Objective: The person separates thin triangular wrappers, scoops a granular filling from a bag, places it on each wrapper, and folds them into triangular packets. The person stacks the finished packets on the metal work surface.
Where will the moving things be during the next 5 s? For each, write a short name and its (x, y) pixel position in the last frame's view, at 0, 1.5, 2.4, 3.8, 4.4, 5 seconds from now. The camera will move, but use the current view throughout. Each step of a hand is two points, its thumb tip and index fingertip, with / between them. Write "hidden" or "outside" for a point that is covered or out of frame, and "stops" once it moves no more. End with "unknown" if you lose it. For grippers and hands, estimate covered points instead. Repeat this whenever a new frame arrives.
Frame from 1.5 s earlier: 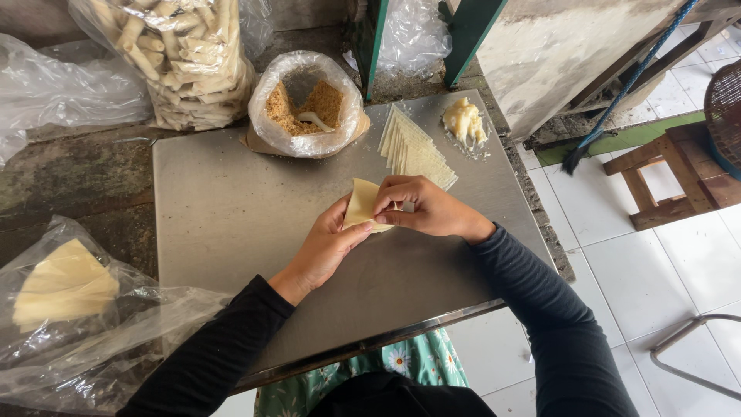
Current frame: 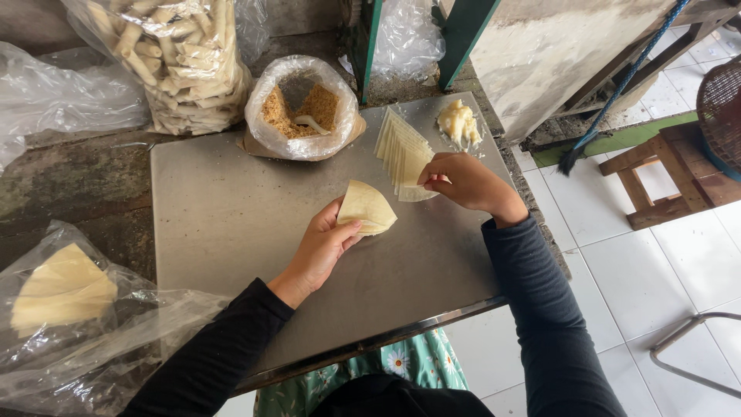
thin triangular wrapper: hidden hidden hidden hidden (364, 209) (433, 138)
right hand: (426, 185)/(421, 182) (431, 175)/(428, 172) (427, 204)/(420, 199) (377, 232)/(375, 220) (376, 214)/(376, 211) (436, 149)/(434, 143)

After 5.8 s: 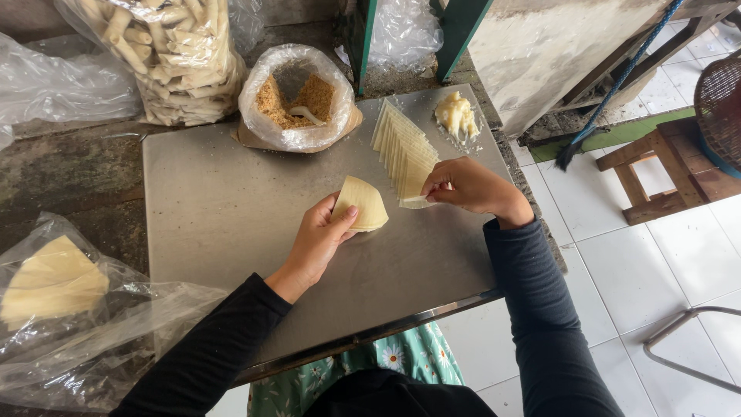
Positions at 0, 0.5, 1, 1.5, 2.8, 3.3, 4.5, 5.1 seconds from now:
thin triangular wrapper: hidden hidden hidden (428, 144) (419, 198) hidden hidden hidden
left hand: (353, 207)/(358, 193) (359, 213)/(361, 188) (368, 226)/(368, 186) (358, 214)/(365, 189) (363, 220)/(365, 191) (369, 229)/(370, 192) (348, 199)/(359, 185) (351, 203)/(361, 185)
right hand: (427, 198)/(424, 193) (421, 214)/(419, 197) (380, 218)/(374, 212) (444, 135)/(442, 129) (430, 211)/(422, 205) (380, 227)/(373, 210) (441, 181)/(436, 178) (438, 217)/(426, 211)

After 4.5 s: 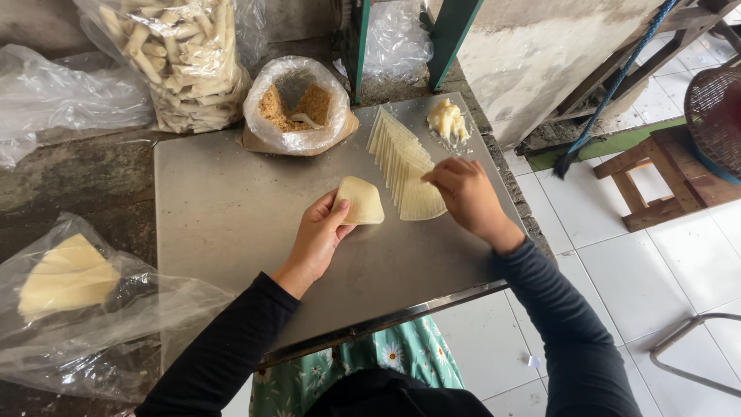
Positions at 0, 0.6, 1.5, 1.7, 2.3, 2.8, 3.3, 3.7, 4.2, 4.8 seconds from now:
stack of pale triangular wrappers: (360, 200) (361, 201) (366, 203) (366, 204) (367, 206) (368, 205) (368, 203) (372, 203) (377, 210) (376, 208)
thin triangular wrapper: hidden hidden hidden hidden (370, 210) (414, 165) (418, 199) (421, 200) (418, 198) hidden
left hand: (344, 199)/(355, 187) (347, 203)/(356, 187) (370, 224)/(371, 189) (373, 224)/(372, 192) (372, 222)/(371, 192) (360, 210)/(364, 192) (361, 211)/(365, 188) (368, 218)/(369, 188) (375, 238)/(376, 191) (377, 231)/(378, 193)
right hand: (431, 181)/(426, 178) (430, 215)/(418, 209) (377, 232)/(375, 219) (380, 224)/(379, 218) (381, 220)/(383, 215) (430, 160)/(424, 156) (433, 211)/(421, 203) (432, 218)/(422, 211) (403, 242)/(407, 214) (389, 231)/(383, 226)

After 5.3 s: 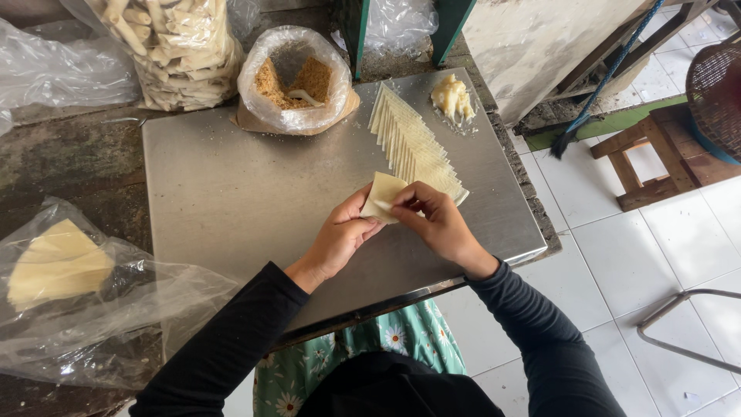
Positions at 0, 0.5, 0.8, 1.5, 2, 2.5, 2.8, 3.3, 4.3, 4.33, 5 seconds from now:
thin triangular wrapper: (384, 202) (461, 149) (432, 194) (433, 195) hidden hidden hidden hidden hidden hidden hidden
thin triangular wrapper: hidden hidden hidden hidden hidden (385, 197) (382, 200) (380, 203) (433, 194) (433, 194) (435, 203)
left hand: (373, 220)/(386, 182) (368, 213)/(380, 180) (367, 212)/(379, 178) (369, 212)/(379, 178) (379, 216)/(383, 177) (379, 209)/(385, 183) (383, 213)/(385, 183) (380, 209)/(385, 183) (367, 198)/(371, 178) stops
right hand: (398, 209)/(396, 205) (464, 154)/(459, 149) (454, 199)/(439, 193) (447, 218)/(433, 209) (389, 226)/(394, 208) (385, 235)/(390, 213) (392, 218)/(387, 209) (391, 216)/(390, 210) (449, 208)/(435, 201) (449, 209)/(435, 202) (439, 224)/(430, 215)

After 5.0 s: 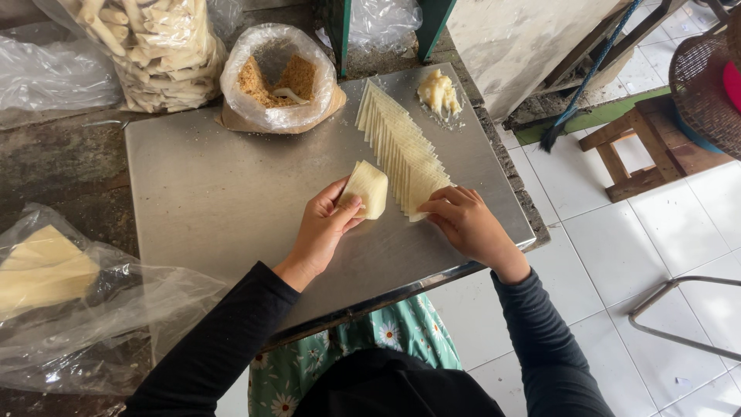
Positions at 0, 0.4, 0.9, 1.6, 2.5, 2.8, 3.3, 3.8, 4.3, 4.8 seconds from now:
thin triangular wrapper: hidden hidden (376, 207) (426, 199) (424, 204) hidden hidden hidden hidden hidden
thin triangular wrapper: hidden hidden hidden hidden hidden hidden (377, 199) (455, 167) (427, 202) (428, 208)
left hand: (359, 197)/(362, 175) (370, 214)/(371, 175) (370, 210)/(373, 203) (353, 194)/(360, 180) (363, 209)/(368, 180) (371, 217)/(373, 180) (372, 216)/(375, 187) (357, 200)/(363, 184) stops
right hand: (428, 219)/(420, 210) (381, 233)/(388, 204) (365, 229)/(381, 208) (436, 190)/(429, 187) (402, 230)/(407, 201) (381, 225)/(385, 208) (383, 218)/(387, 205) (458, 166)/(458, 160) (438, 214)/(434, 211) (435, 229)/(429, 219)

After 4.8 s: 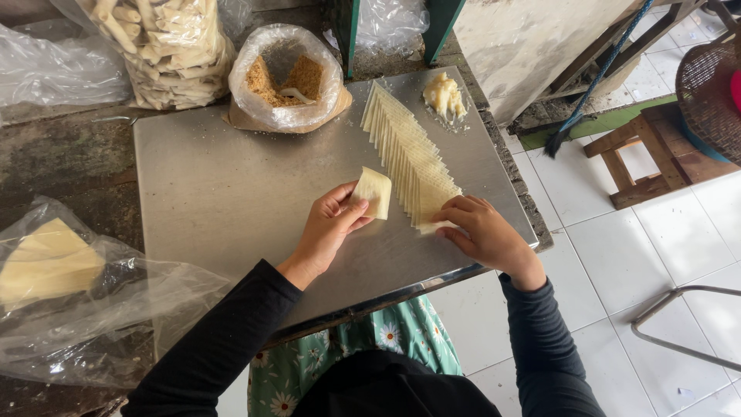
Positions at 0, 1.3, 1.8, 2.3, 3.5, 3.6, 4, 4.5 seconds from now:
stack of pale triangular wrappers: (373, 193) (378, 197) (373, 205) (373, 197) (409, 226) (419, 227) (420, 233) (381, 230)
thin triangular wrapper: hidden (380, 202) (393, 203) (438, 206) (448, 221) hidden hidden hidden
thin triangular wrapper: hidden hidden hidden hidden hidden hidden (435, 239) (469, 186)
left hand: (365, 203)/(371, 182) (381, 217)/(381, 191) (376, 211)/(377, 201) (370, 203)/(374, 188) (407, 238)/(406, 216) (416, 243)/(413, 219) (424, 250)/(420, 233) (367, 234)/(364, 226)
right hand: (439, 231)/(432, 221) (391, 213)/(388, 210) (401, 207)/(397, 201) (452, 211)/(440, 206) (441, 254)/(448, 221) (435, 259)/(445, 224) (440, 251)/(435, 242) (477, 204)/(465, 197)

